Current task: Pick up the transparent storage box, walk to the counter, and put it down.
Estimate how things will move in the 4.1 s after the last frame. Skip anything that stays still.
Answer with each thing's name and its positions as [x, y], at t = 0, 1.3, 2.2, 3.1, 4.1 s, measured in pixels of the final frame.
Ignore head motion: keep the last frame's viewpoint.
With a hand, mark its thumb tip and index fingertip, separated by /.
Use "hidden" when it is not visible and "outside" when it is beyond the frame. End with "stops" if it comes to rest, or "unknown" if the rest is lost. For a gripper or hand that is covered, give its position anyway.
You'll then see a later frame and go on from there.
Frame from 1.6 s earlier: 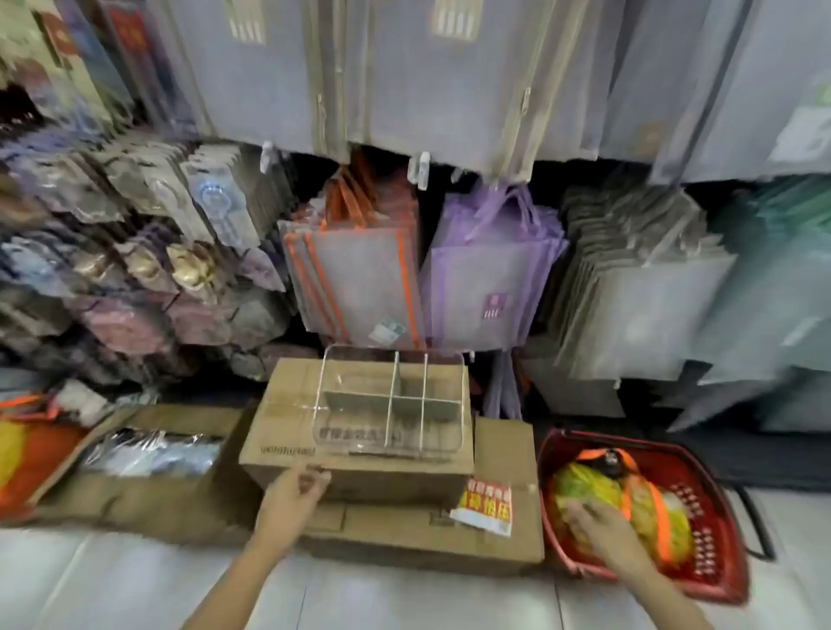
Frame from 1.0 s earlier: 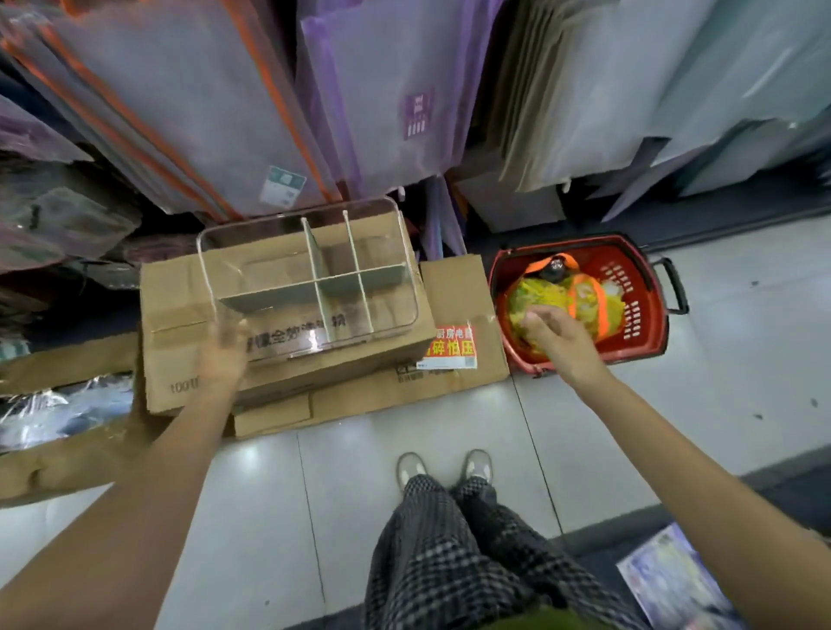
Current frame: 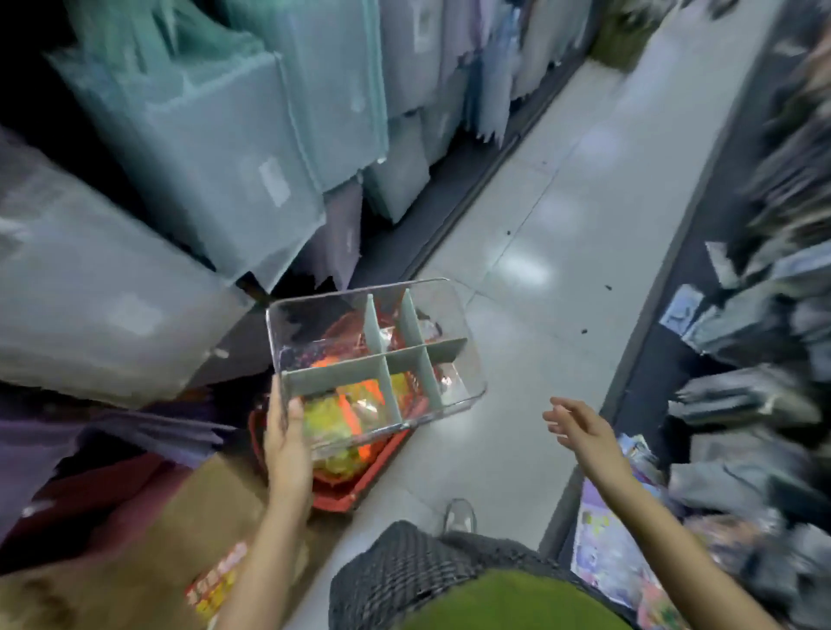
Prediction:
transparent storage box with dividers: [374, 364] [692, 10] outside outside outside
left hand: [293, 399]/[278, 372] outside outside outside outside
right hand: [555, 407]/[546, 401] outside/[825, 75] outside outside outside

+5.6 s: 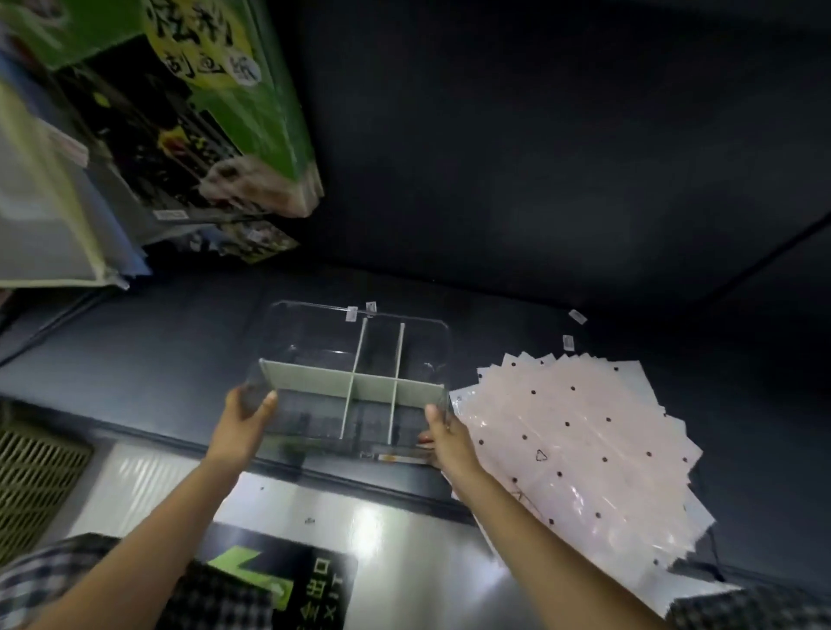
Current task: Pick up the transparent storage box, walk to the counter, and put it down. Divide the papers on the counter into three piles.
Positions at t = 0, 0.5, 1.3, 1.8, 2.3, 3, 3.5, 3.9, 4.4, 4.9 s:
transparent storage box with dividers: [351, 381] [335, 349] [328, 349] stops
fanned stack of pink dotted bags: [582, 461] [582, 461] [552, 463] [535, 453] [539, 447] [703, 452] [715, 457] [744, 453] stops
large pink dotted bag: hidden hidden hidden hidden hidden hidden [743, 479] [619, 480] [489, 445] [501, 450]
left hand: [275, 393]/[258, 385] [284, 365]/[251, 353] [509, 515]/[510, 463] [516, 502]/[510, 448] [536, 494]/[524, 447] [566, 500]/[544, 441] [568, 467]/[562, 442] [553, 476]/[546, 478] [436, 447]/[427, 450] [506, 483]/[502, 442]
right hand: [427, 403]/[424, 412] [397, 399]/[416, 389] [624, 539]/[673, 527] [631, 453]/[657, 457] [616, 461]/[628, 437] [748, 448]/[812, 417] [681, 455]/[671, 430] [570, 495]/[552, 464] [592, 489]/[594, 450] [672, 460]/[685, 450]

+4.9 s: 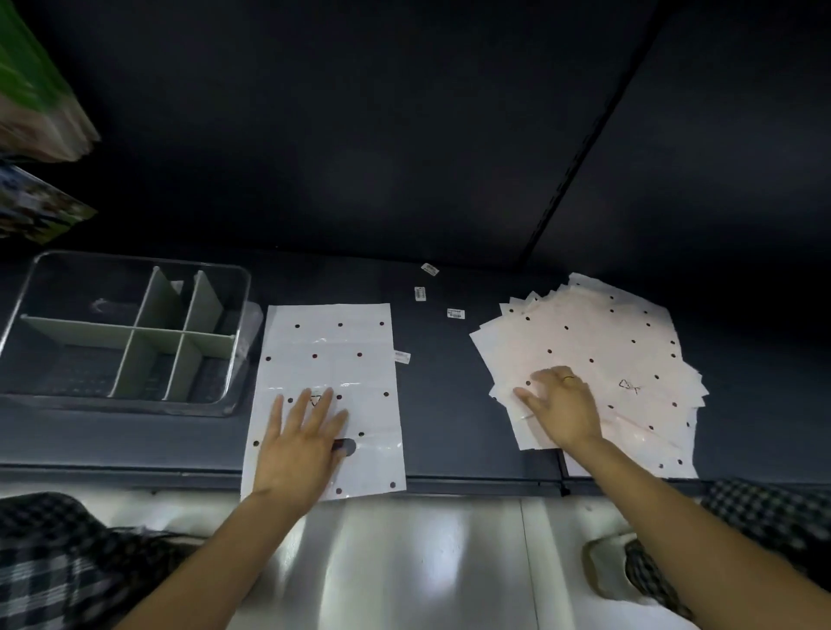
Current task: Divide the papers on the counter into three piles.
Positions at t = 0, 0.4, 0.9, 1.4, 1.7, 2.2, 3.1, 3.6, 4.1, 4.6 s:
large pink dotted bag: [327, 396] [330, 377] [330, 377] [330, 377] [330, 377] [330, 377] [330, 377] [330, 377] hidden hidden
small pink dotted bag: [552, 396] [498, 369] [448, 414] [457, 400] [458, 403] [458, 403] hidden hidden hidden hidden
small pink dotted bag: hidden hidden hidden [556, 384] [531, 361] [495, 401] [494, 409] stops
large pink dotted bag: hidden hidden hidden hidden hidden hidden [500, 362] [391, 423] [337, 381] [336, 380]
left hand: [348, 438]/[345, 397] [343, 431]/[328, 385] [423, 455]/[422, 402] [446, 452]/[433, 402] [457, 428]/[436, 390] [459, 470]/[451, 411] [431, 355]/[436, 361] [321, 401]/[334, 378] [308, 413]/[305, 379] [369, 417]/[365, 385]
right hand: [519, 387]/[534, 377] [497, 400]/[488, 393] [507, 409]/[510, 382] [594, 396]/[591, 387] [541, 385]/[530, 369] [528, 401]/[524, 391] [459, 407]/[441, 385] [489, 402]/[497, 368] [561, 416]/[570, 398] [581, 395]/[564, 398]

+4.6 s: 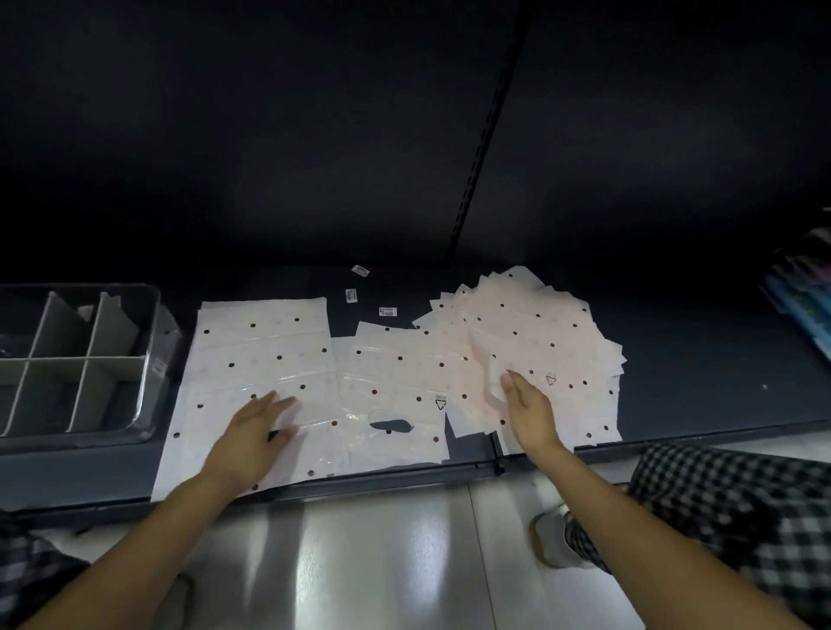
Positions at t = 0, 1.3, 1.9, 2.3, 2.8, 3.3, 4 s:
large pink dotted bag: [506, 368] [264, 374] [264, 374] [264, 374] [264, 374] hidden hidden
small pink dotted bag: hidden [483, 363] [410, 375] [415, 365] [411, 383] stops
large pink dotted bag: hidden hidden hidden [520, 369] [395, 350] [274, 407] [261, 401]
left hand: [297, 424]/[293, 392] [368, 436]/[362, 373] [369, 377]/[342, 327] [372, 375]/[358, 312] [347, 302]/[389, 337] [222, 407]/[204, 364] [240, 418]/[247, 410]
right hand: [505, 377]/[491, 382] [461, 358]/[449, 379] [482, 415]/[497, 378] [551, 377]/[543, 382] [412, 371]/[409, 390] [511, 403]/[518, 381] [410, 410]/[397, 398]

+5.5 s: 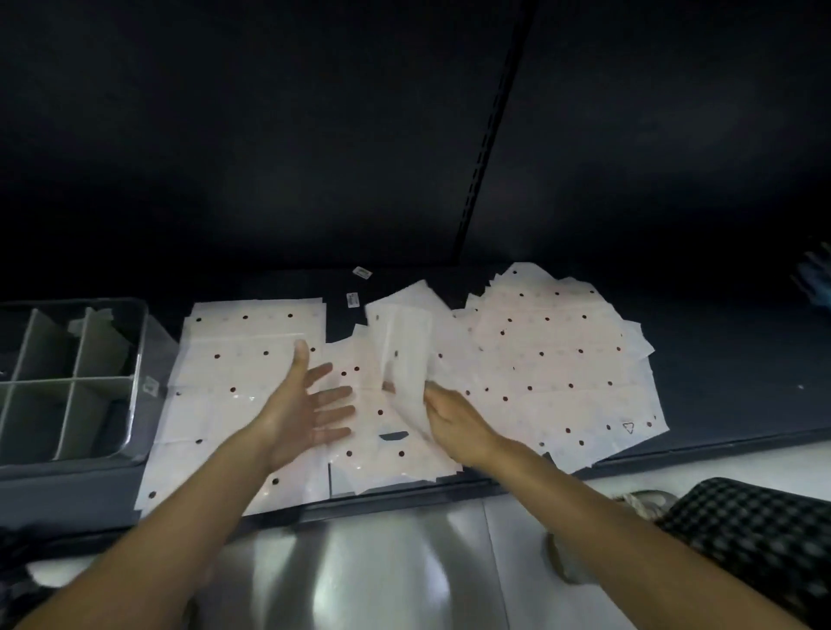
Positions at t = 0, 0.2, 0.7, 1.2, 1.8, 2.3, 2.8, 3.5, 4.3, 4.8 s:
large pink dotted bag: [415, 357] [345, 456] [254, 410] [239, 399] hidden hidden hidden hidden hidden hidden
large pink dotted bag: hidden hidden hidden [456, 361] [259, 424] [245, 412] [242, 404] [242, 404] hidden hidden
large pink dotted bag: hidden hidden hidden hidden hidden hidden [533, 394] [389, 437] [235, 411] [235, 411]
small pink dotted bag: hidden hidden hidden hidden hidden hidden hidden hidden [483, 344] [376, 450]
left hand: [307, 344]/[337, 364] [325, 392]/[315, 391] [207, 388]/[189, 338] [322, 387]/[326, 366] [187, 404]/[203, 382] [271, 430]/[254, 386] [310, 450]/[295, 396] [369, 421]/[376, 384] [467, 374]/[455, 370] [349, 434]/[342, 387]
right hand: [416, 394]/[403, 399] [367, 475]/[355, 467] [550, 403]/[553, 390] [453, 356]/[445, 370] [529, 400]/[559, 372] [540, 398]/[557, 370] [558, 399]/[560, 400] [476, 362]/[485, 358] [495, 355]/[487, 385] [435, 444]/[414, 416]

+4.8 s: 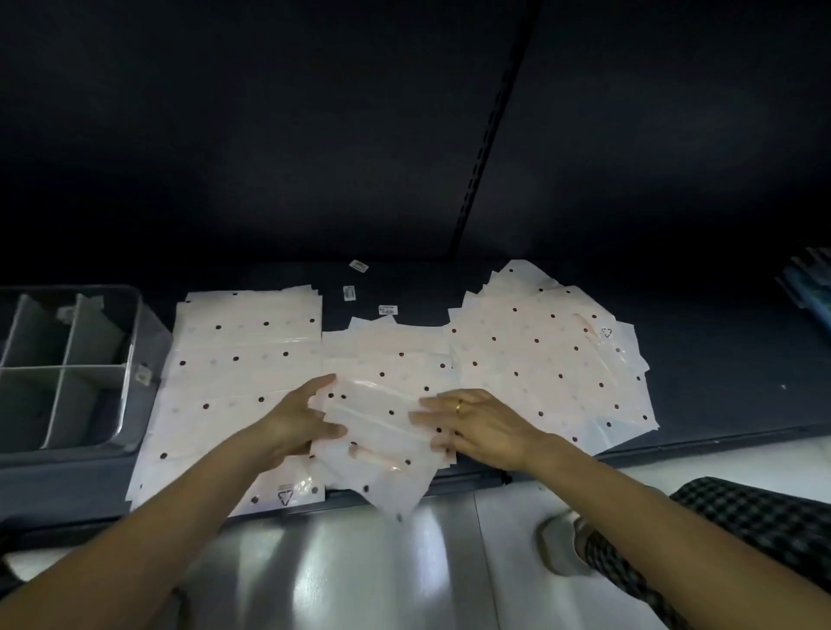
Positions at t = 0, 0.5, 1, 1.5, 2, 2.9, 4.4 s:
small pink dotted bag: [379, 439] [386, 400] [399, 397] stops
large pink dotted bag: hidden hidden [480, 365] [346, 403] [250, 409] hidden hidden
large pink dotted bag: hidden hidden hidden hidden [515, 363] [261, 394] hidden
large pink dotted bag: hidden hidden hidden hidden hidden [531, 376] [242, 404]
left hand: [347, 426]/[341, 379] [345, 420]/[356, 398] [369, 408]/[342, 357] [293, 368]/[269, 332] [250, 394]/[247, 358] [198, 373]/[186, 297] [180, 373]/[153, 301]
right hand: [433, 436]/[412, 409] [536, 404]/[540, 399] [499, 344]/[491, 358] [477, 395]/[487, 372] [536, 371]/[539, 400] [537, 403]/[550, 374] [525, 408]/[533, 389]

